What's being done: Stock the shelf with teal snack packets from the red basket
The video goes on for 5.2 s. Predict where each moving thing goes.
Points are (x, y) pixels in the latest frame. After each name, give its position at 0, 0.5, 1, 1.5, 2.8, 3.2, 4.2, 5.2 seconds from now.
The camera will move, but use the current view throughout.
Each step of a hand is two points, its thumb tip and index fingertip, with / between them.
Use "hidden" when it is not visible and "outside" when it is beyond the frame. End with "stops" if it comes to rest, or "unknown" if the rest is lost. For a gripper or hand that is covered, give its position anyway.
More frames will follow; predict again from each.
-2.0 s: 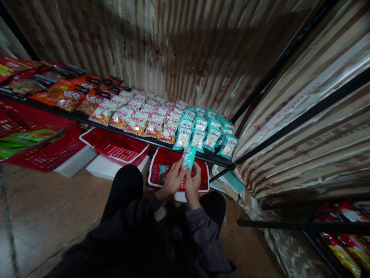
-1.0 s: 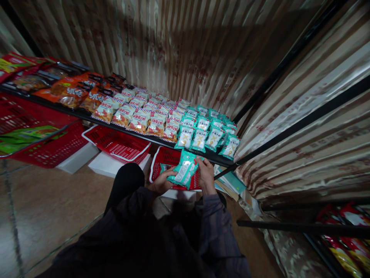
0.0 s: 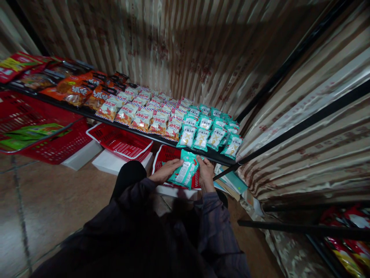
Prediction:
teal snack packet: (186, 169) (182, 162) (180, 157) (184, 154) (185, 156) (185, 155) (184, 152) (189, 160)
left hand: (185, 161)/(186, 164) (182, 150)/(181, 155) (179, 144)/(178, 149) (185, 156)/(184, 154) (184, 161)/(183, 155) (184, 160)/(180, 155) (182, 155)/(179, 156) (183, 158)/(180, 153)
right hand: (197, 156)/(196, 159) (195, 156)/(192, 157) (188, 164)/(188, 162) (191, 160)/(190, 160) (194, 163)/(194, 159) (194, 164)/(193, 159) (184, 170)/(185, 160) (195, 170)/(192, 168)

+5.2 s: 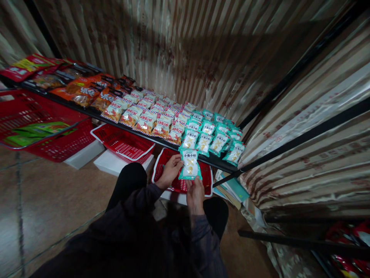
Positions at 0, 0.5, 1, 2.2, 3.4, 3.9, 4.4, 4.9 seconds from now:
teal snack packet: (190, 164) (188, 168) (186, 168) (193, 176) (218, 150) (218, 148) stops
left hand: (185, 162)/(182, 157) (183, 153)/(181, 157) (184, 153)/(181, 157) (191, 179)/(187, 175) (215, 152)/(212, 145) (215, 151)/(213, 142) stops
right hand: (197, 174)/(194, 172) (193, 180)/(192, 177) (197, 177)/(197, 174) (204, 166)/(203, 168) (219, 158)/(221, 154) (219, 156)/(220, 153) (219, 156)/(224, 149) (218, 157)/(227, 149)

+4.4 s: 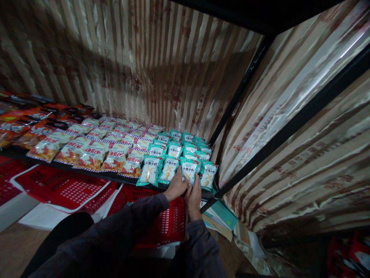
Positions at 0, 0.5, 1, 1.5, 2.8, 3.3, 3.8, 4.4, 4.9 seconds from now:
left hand: (186, 180)/(182, 165) (186, 183)/(183, 164) (186, 180)/(182, 163) (185, 180)/(182, 166) (190, 180)/(184, 168) (188, 182)/(186, 169) (189, 180)/(185, 167) (186, 193)/(189, 180) (185, 190)/(189, 179)
right hand: (191, 184)/(195, 174) (190, 186)/(198, 175) (193, 180)/(202, 171) (190, 174)/(200, 168) (190, 177)/(200, 171) (190, 177)/(200, 169) (191, 177)/(200, 170) (191, 178)/(197, 170) (191, 183)/(198, 172)

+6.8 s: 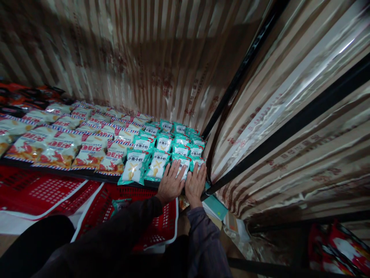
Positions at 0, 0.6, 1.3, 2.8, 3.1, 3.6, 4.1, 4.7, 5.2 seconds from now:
left hand: (184, 180)/(186, 166) (183, 179)/(185, 166) (182, 178)/(186, 166) (182, 183)/(185, 169) (173, 197)/(179, 185) (148, 193)/(152, 178) (139, 181)/(137, 166) (150, 159)/(155, 151) (158, 145)/(164, 137)
right hand: (190, 172)/(197, 163) (190, 173)/(197, 164) (191, 176)/(196, 166) (192, 184)/(201, 173) (182, 195)/(189, 181) (155, 186)/(159, 173) (156, 167)/(161, 158) (153, 167)/(161, 157) (152, 163)/(157, 151)

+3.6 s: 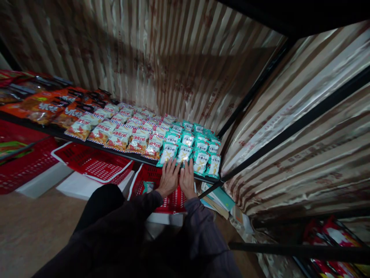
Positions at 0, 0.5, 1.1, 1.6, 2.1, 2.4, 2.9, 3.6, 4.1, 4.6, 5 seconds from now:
left hand: (177, 174)/(181, 163) (171, 165)/(171, 153) (179, 149)/(182, 144) (182, 140)/(186, 134) (183, 138)/(186, 137) (184, 137)/(187, 136) (182, 137)/(184, 139) (177, 151)/(180, 142) (173, 161)/(175, 148) (173, 158)/(172, 145) (174, 157)/(170, 143)
right hand: (183, 170)/(185, 161) (182, 157)/(185, 150) (180, 157)/(185, 150) (178, 154)/(182, 145) (180, 153)/(183, 144) stops

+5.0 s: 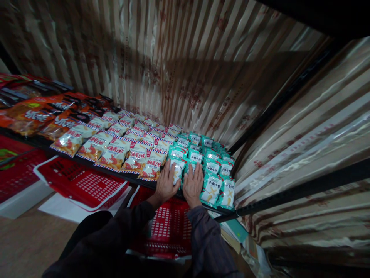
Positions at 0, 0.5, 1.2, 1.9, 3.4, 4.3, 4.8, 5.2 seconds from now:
left hand: (178, 178)/(175, 163) (178, 178)/(176, 163) (179, 180)/(179, 167) (177, 182)/(177, 168) (142, 162)/(142, 150) (134, 162)/(134, 148) (121, 160)/(123, 150) (89, 141)/(87, 131)
right hand: (186, 174)/(190, 165) (186, 174)/(190, 165) (185, 178)/(190, 168) (180, 190)/(187, 178) (143, 176)/(151, 162) (133, 177)/(137, 163) (115, 169)/(122, 156) (103, 158)/(107, 147)

